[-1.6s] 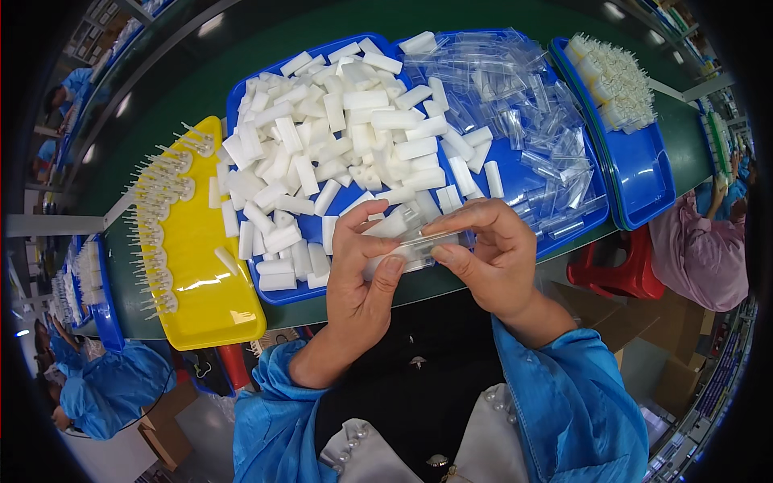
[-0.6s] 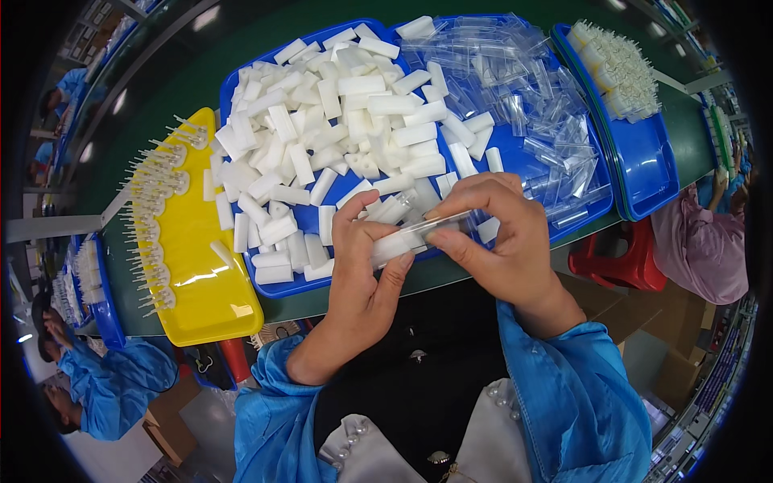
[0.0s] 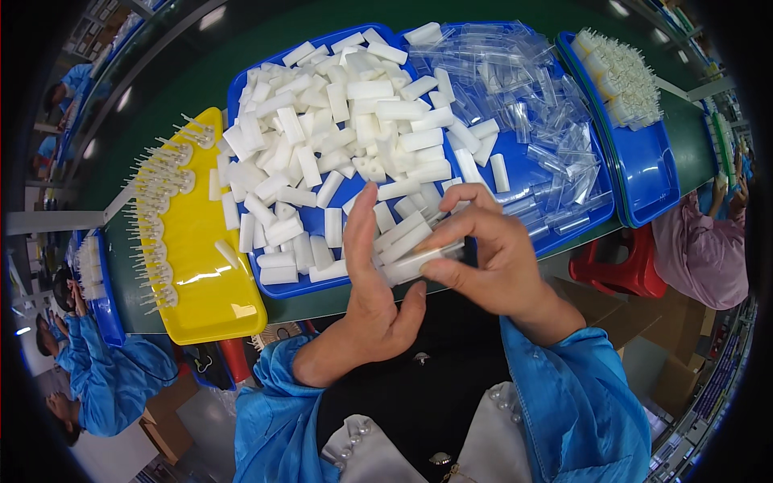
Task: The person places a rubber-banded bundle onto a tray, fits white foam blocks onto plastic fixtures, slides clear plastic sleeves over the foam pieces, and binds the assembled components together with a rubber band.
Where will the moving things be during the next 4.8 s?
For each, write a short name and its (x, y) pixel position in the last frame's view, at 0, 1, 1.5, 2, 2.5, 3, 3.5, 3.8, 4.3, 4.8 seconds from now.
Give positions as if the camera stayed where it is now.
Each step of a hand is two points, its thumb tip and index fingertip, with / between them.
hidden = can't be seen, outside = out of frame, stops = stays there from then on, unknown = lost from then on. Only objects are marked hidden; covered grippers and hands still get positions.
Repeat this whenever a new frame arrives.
round bundle of sleeved foam blocks: (402, 245) (426, 251) (422, 239) (412, 234) (414, 235) (407, 233) (404, 232) (408, 232) (406, 233) (408, 244)
clear plastic sleeve: hidden hidden (555, 194) (505, 216) (466, 211) (453, 223) (432, 239) (435, 234) (442, 235) (428, 251)
left hand: (409, 277)/(371, 208) (422, 277)/(421, 252) (418, 259)/(412, 240) (416, 258)/(413, 230) (420, 262)/(417, 234) (419, 255)/(413, 229) (405, 249)/(410, 234) (414, 250)/(415, 238) (412, 252)/(408, 236) (440, 293)/(392, 211)
right hand: (426, 275)/(430, 246) (433, 284)/(436, 247) (541, 195)/(560, 183) (493, 212)/(505, 176) (461, 219)/(465, 172) (459, 224)/(445, 196) (449, 244)/(446, 219) (451, 239)/(447, 210) (451, 248)/(452, 221) (443, 258)/(445, 230)

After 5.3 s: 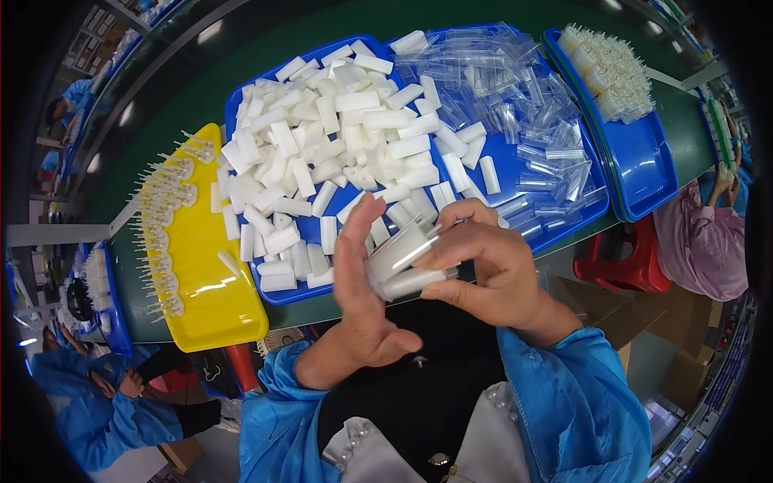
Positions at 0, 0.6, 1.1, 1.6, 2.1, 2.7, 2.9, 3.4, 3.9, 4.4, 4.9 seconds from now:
round bundle of sleeved foam blocks: (402, 262) (410, 257) (429, 270) (409, 320) (312, 277) (299, 273) (299, 272) (291, 261) (312, 280) (378, 276) (362, 255)
yellow rubber band: hidden hidden hidden hidden hidden (384, 227) (376, 223) (350, 211) (356, 253) (414, 259) (400, 305)
left hand: (423, 339)/(348, 216) (408, 279)/(403, 244) (428, 299)/(411, 231) (415, 337)/(420, 299) (353, 280)/(326, 257) (342, 280)/(317, 258) (340, 279)/(316, 257) (329, 277)/(311, 243) (342, 317)/(339, 264) (406, 289)/(340, 201) (405, 272)/(296, 181)
right hand: (427, 295)/(431, 268) (475, 281)/(482, 269) (448, 300)/(451, 233) (451, 284)/(442, 259) (406, 225)/(391, 224) (386, 212)/(392, 209) (384, 215)/(389, 214) (375, 192)/(362, 190) (386, 242)/(349, 221) (506, 186)/(417, 177) (484, 341)/(455, 348)

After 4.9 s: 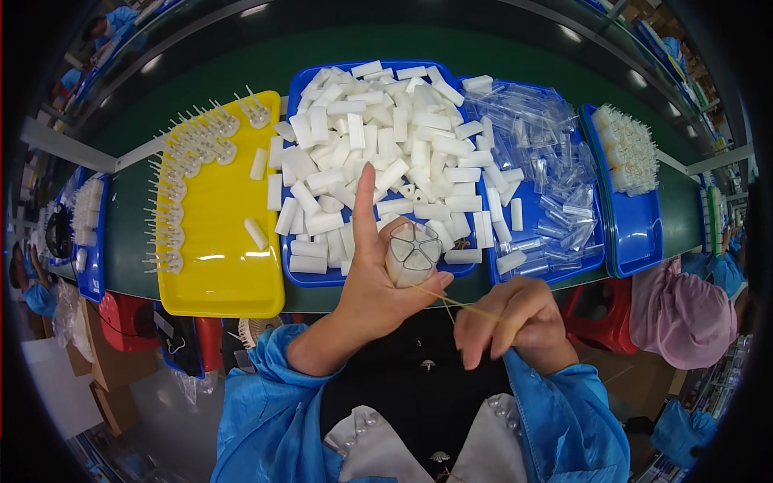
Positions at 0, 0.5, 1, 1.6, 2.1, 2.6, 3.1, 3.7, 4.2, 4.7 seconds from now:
round bundle of sleeved foam blocks: (413, 254) (453, 272) (465, 259) (511, 276) (648, 218) (640, 179) hidden hidden hidden hidden
yellow rubber band: (449, 302) (483, 267) (451, 258) (495, 278) hidden hidden hidden hidden hidden hidden
white pronged plastic fixture: (169, 262) (169, 262) (169, 262) (169, 262) (169, 262) (169, 262) (169, 262) (169, 262) (155, 265) (219, 249)
pair of white foam blocks: hidden hidden hidden hidden hidden hidden hidden hidden (411, 229) (440, 233)
left hand: (445, 277)/(367, 171) (447, 272)/(428, 233) (457, 284)/(463, 210) (462, 293)/(469, 247) (308, 278)/(315, 252) (245, 269)/(250, 251) (219, 247)/(214, 229) (173, 254)/(165, 235) (172, 272)/(161, 259) (238, 261)/(228, 251)
right hand: (514, 342)/(495, 343) (467, 315)/(450, 233) (461, 283)/(467, 243) (481, 306)/(499, 272) (657, 201)/(659, 202) (657, 173)/(645, 175) (673, 190)/(665, 193) (459, 249)/(460, 236) (412, 234)/(412, 223) (443, 246)/(444, 229)

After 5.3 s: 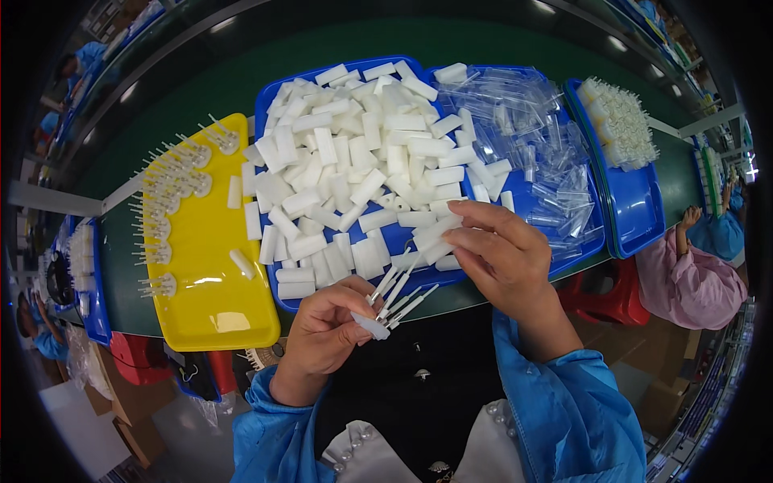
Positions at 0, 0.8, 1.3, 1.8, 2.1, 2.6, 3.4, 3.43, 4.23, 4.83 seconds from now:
white pronged plastic fixture: (378, 319) (385, 317) (387, 313) (380, 323) (342, 343) (306, 332) (379, 325) (380, 325) (397, 312) (392, 313)
pair of white foam blocks: (437, 238) (437, 264) (417, 293) (410, 312) (371, 323) (338, 306) (410, 305) (412, 304) (416, 294) (416, 302)
pair of white foam blocks: hidden hidden hidden hidden hidden hidden (432, 236) (430, 238) (418, 262) (411, 288)
left hand: (366, 333)/(366, 312) (375, 325)/(374, 308) (382, 322)/(382, 299) (380, 336)/(374, 309) (350, 357)/(338, 343) (324, 342)/(306, 328) (382, 338)/(392, 334) (386, 338)/(396, 335) (388, 324)/(403, 323) (392, 324)/(404, 321)
right hand: (458, 250)/(454, 235) (455, 268)/(456, 260) (441, 295)/(442, 288) (417, 329)/(430, 315) (414, 246)/(413, 239) (384, 233)/(378, 225) (431, 227)/(411, 211) (430, 226)/(410, 211) (423, 255)/(425, 243) (427, 283)/(422, 270)

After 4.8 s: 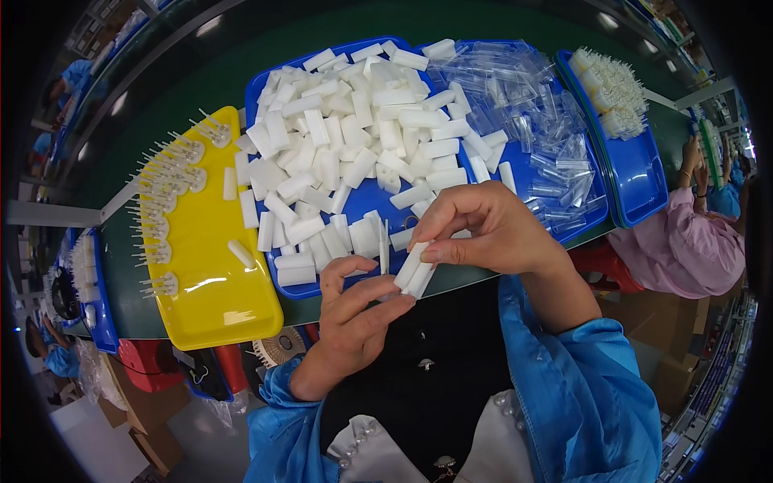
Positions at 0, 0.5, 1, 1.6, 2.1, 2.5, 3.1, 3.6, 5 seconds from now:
white pronged plastic fixture: (395, 290) (391, 300) (365, 310) (356, 309) (356, 301) (367, 293) (396, 297) (391, 287) (374, 305)
pair of white foam blocks: (413, 263) (401, 285) (369, 282) (355, 281) (354, 273) (374, 266) (410, 272) hidden hidden
pair of white foam blocks: hidden hidden hidden (376, 204) (368, 207) (379, 173) (402, 212) (400, 228) (381, 273)
left hand: (397, 304)/(409, 299) (399, 308)/(382, 286) (370, 316)/(352, 306) (357, 314)/(346, 310) (360, 305)/(348, 302) (366, 298)/(365, 294) (395, 315)/(410, 313) (384, 299)/(404, 299) (375, 308)/(366, 304)
right hand: (429, 257)/(423, 244) (417, 281)/(422, 271) (407, 196)/(410, 169) (394, 212)/(378, 196) (384, 215)/(375, 200) (388, 192)/(366, 170) (405, 216)/(385, 190) (408, 224)/(396, 204) (403, 191)/(394, 163)

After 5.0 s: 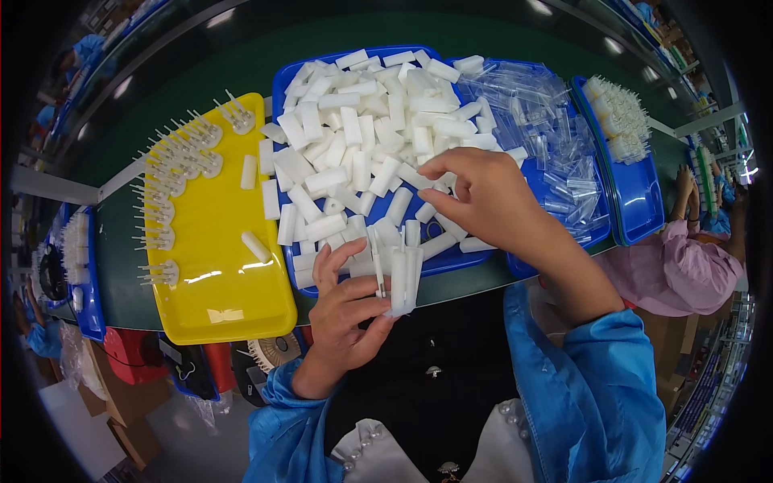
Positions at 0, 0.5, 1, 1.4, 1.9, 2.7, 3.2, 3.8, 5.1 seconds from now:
white pronged plastic fixture: (396, 307) (399, 301) (414, 298) (420, 299) (413, 296) (412, 300) (404, 307) (395, 300) (414, 303)
pair of white foam blocks: (405, 275) (405, 273) (428, 274) (432, 276) hidden hidden hidden hidden hidden
pair of white foam blocks: (417, 178) (412, 176) (438, 210) (438, 207) (428, 247) (415, 268) (408, 278) (398, 272) (434, 280)
pair of white foam blocks: hidden hidden hidden hidden hidden hidden hidden (386, 182) (434, 224)
left hand: (395, 310)/(389, 305) (395, 307)/(394, 301) (412, 313)/(426, 309) (417, 315)/(433, 314) (409, 308)/(428, 306) (411, 301)/(402, 296) (408, 310)/(398, 305) (395, 299)/(387, 301) (415, 309)/(423, 309)
right hand: (431, 196)/(424, 168) (427, 185)/(414, 160) (442, 218)/(415, 191) (441, 214)/(427, 185) (435, 235)/(432, 226) (441, 264)/(424, 257) (429, 224)/(418, 219) (398, 185)/(396, 174) (457, 225)/(460, 221)

